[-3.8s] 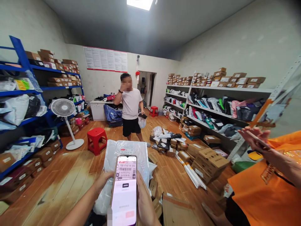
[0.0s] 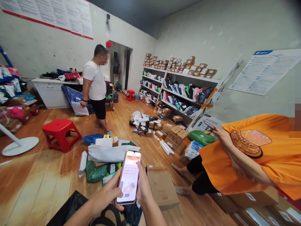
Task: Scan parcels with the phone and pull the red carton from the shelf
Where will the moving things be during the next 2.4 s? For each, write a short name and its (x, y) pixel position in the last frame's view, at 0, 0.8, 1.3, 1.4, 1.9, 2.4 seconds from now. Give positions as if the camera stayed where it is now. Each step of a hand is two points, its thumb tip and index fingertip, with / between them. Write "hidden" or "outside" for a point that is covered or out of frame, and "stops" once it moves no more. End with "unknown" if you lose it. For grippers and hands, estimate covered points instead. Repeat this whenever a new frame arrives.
smartphone: (129, 177) (125, 179) (116, 176) (108, 173) (70, 166) (59, 148)
left hand: (122, 194)/(125, 165) (122, 169)/(124, 175) (114, 165)/(116, 175) (105, 163)/(110, 171) (60, 158)/(74, 164) (44, 172)/(51, 174)
right hand: (138, 161)/(129, 163) (137, 164)/(127, 164) (128, 161)/(119, 161) unknown

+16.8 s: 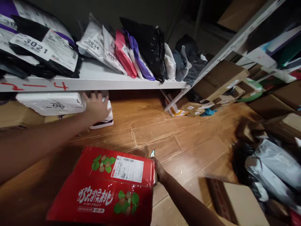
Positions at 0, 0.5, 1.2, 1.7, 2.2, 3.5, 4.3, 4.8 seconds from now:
smartphone: (154, 166) (155, 184) (172, 198) (156, 190) (156, 192) (151, 187) (159, 186) (154, 188)
red kiwi fruit carton: (107, 187) (117, 182) (121, 171) (119, 166) stops
right hand: (146, 159)/(144, 162) (147, 169)/(138, 172) (183, 184)/(164, 183) (156, 213)/(156, 175) (156, 215)/(157, 181) (150, 208)/(154, 176) (157, 201)/(162, 175) (151, 205)/(156, 177)

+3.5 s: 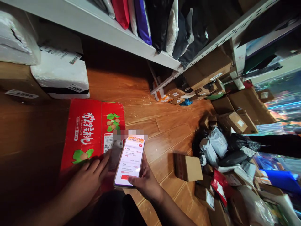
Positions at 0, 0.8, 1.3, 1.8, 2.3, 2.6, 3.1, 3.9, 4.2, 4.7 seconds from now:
smartphone: (130, 161) (138, 160) (133, 162) (133, 161) (133, 160) stops
left hand: (95, 176)/(110, 160) (98, 173)/(111, 160) (102, 173)/(115, 160) (98, 174)/(113, 162) stops
right hand: (127, 180)/(134, 152) (135, 173)/(142, 151) (129, 177)/(136, 152) (130, 175)/(136, 152) stops

